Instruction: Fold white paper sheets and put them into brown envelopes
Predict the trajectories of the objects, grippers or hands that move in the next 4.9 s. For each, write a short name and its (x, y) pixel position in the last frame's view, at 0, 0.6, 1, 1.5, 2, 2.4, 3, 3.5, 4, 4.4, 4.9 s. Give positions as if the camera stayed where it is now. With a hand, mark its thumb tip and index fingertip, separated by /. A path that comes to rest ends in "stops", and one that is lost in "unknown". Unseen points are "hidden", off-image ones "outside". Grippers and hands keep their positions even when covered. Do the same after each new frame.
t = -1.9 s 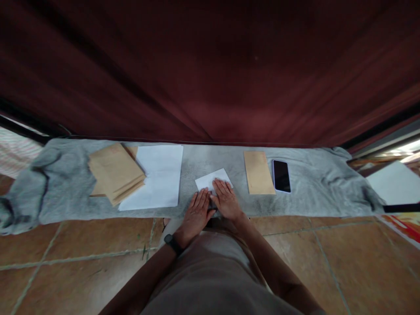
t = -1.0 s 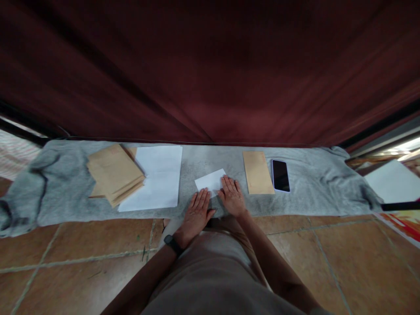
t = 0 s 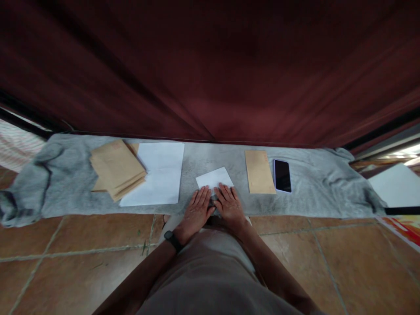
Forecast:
left hand: (213, 207)/(212, 192) (224, 196)/(221, 183) (220, 190)/(216, 177) (209, 183)/(206, 172) (205, 174)/(206, 176) (212, 185)/(214, 187) (213, 196)/(218, 198) (204, 196)/(212, 193) (202, 199)/(212, 188) (214, 209)/(215, 194) (214, 209)/(215, 195)
right hand: (215, 202)/(214, 190) (221, 203)/(218, 191) (219, 203)/(218, 190) (219, 202)/(219, 190) (221, 200)/(220, 187) (234, 193)/(237, 179) (218, 199)/(216, 186) (216, 201)/(214, 189) (216, 201)/(213, 190) (217, 201)/(214, 190) (225, 203)/(225, 188)

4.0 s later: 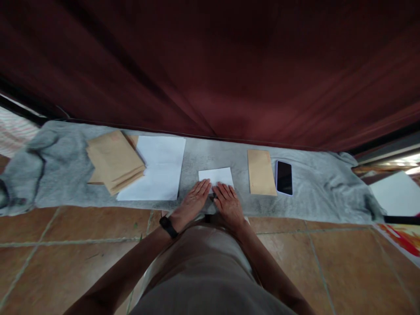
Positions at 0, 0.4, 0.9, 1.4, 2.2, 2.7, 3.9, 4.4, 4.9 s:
left hand: (201, 197)/(212, 187) (213, 208)/(215, 193) (213, 208)/(215, 194) (212, 207)/(215, 193) (209, 192)/(209, 178) (207, 190)/(207, 178) (208, 190)/(208, 177) (210, 192)/(212, 181) (209, 192)/(213, 183)
right hand: (215, 200)/(213, 188) (216, 200)/(214, 188) (225, 202)/(226, 188) (216, 200)/(215, 187) (215, 198)/(214, 187) (211, 186)/(210, 176) (228, 171)/(227, 168) (233, 170)/(231, 172) (221, 182)/(219, 174)

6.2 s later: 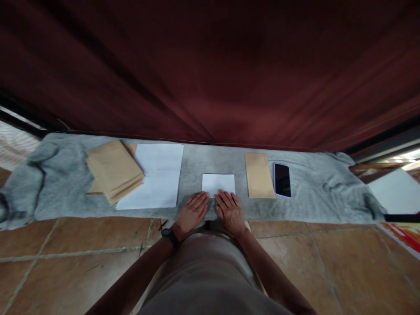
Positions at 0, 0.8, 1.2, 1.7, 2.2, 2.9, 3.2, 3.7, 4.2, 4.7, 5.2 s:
folded white paper sheet: (219, 186) (218, 185) (218, 185) (218, 187) (218, 187) (218, 186) (217, 185) (219, 184) (221, 177) stops
left hand: (205, 208)/(212, 199) (204, 206)/(210, 199) (204, 207)/(211, 199) (204, 207)/(210, 200) (203, 207)/(210, 201) (209, 194)/(214, 183) (211, 191)/(212, 179) (212, 191)/(211, 178) (213, 184)/(212, 171) (217, 190)/(218, 180) (212, 184)/(213, 173)
right hand: (218, 208)/(214, 197) (218, 207)/(214, 196) (221, 208)/(215, 198) (222, 205)/(217, 196) (226, 200)/(220, 193) (216, 195)/(213, 184) (221, 190)/(221, 179) (234, 182)/(233, 179) (234, 174)/(232, 178) (235, 177)/(236, 175) (213, 182)/(214, 173)

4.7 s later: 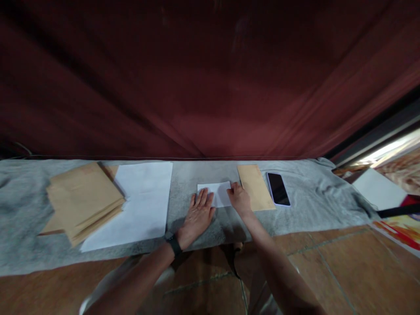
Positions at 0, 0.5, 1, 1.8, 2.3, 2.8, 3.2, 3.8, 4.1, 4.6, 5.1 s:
left hand: (213, 208)/(213, 196) (207, 201)/(207, 189) (210, 202)/(205, 188) (218, 230)/(211, 208) (213, 225)/(209, 208) (204, 222)/(207, 209) (211, 210)/(208, 204) (213, 205)/(212, 192) (212, 203)/(208, 189) (219, 213)/(213, 197) (221, 230)/(211, 209)
right hand: (231, 190)/(231, 189) (208, 199)/(208, 189) (219, 196)/(223, 184) (220, 196)/(224, 184) (215, 202)/(215, 190) (216, 223)/(216, 206) (224, 221)/(224, 205) (216, 203)/(214, 192) (218, 200)/(217, 189) (219, 200)/(220, 188) (211, 203)/(208, 193)

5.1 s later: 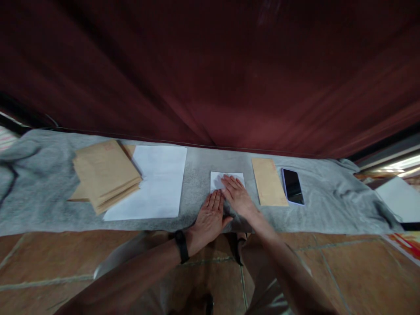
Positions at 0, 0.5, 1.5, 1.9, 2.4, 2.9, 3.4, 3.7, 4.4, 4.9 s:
left hand: (231, 218)/(222, 197) (230, 219)/(222, 201) (225, 216)/(223, 201) (224, 209)/(224, 199) (225, 192)/(223, 180) (225, 188)/(226, 177) (226, 189)/(222, 175) (227, 189)/(221, 175) (232, 198)/(232, 183) (225, 192)/(228, 182)
right hand: (223, 191)/(220, 182) (214, 190)/(211, 181) (224, 196)/(219, 189) (230, 191)/(229, 180) (230, 193)/(230, 180) (230, 187)/(230, 176) (239, 188)/(242, 177) (244, 187)/(245, 184) (243, 186)/(241, 189) (242, 183)/(243, 186)

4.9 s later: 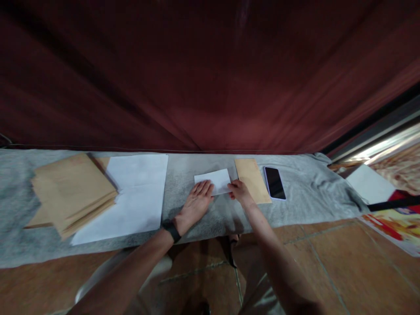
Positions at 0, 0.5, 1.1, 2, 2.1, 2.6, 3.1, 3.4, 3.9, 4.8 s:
folded white paper sheet: (213, 183) (210, 180) (209, 180) (209, 182) (209, 181) (211, 181) (214, 169) (211, 171) (206, 181) (206, 184)
left hand: (210, 197)/(213, 187) (200, 193)/(208, 182) (206, 193)/(205, 181) (193, 187)/(198, 179) (193, 187)/(198, 180) (196, 184)/(195, 178) (199, 175)/(200, 175) (202, 176)/(200, 174) (193, 184)/(187, 165) (189, 182)/(191, 167)
right hand: (226, 185)/(228, 189) (227, 183)/(225, 181) (211, 189)/(211, 178) (215, 190)/(215, 178) (212, 193)/(211, 181) (204, 197)/(204, 184) (217, 176)/(214, 174) (220, 175)/(217, 176) (221, 182)/(222, 182) (208, 191)/(209, 180)

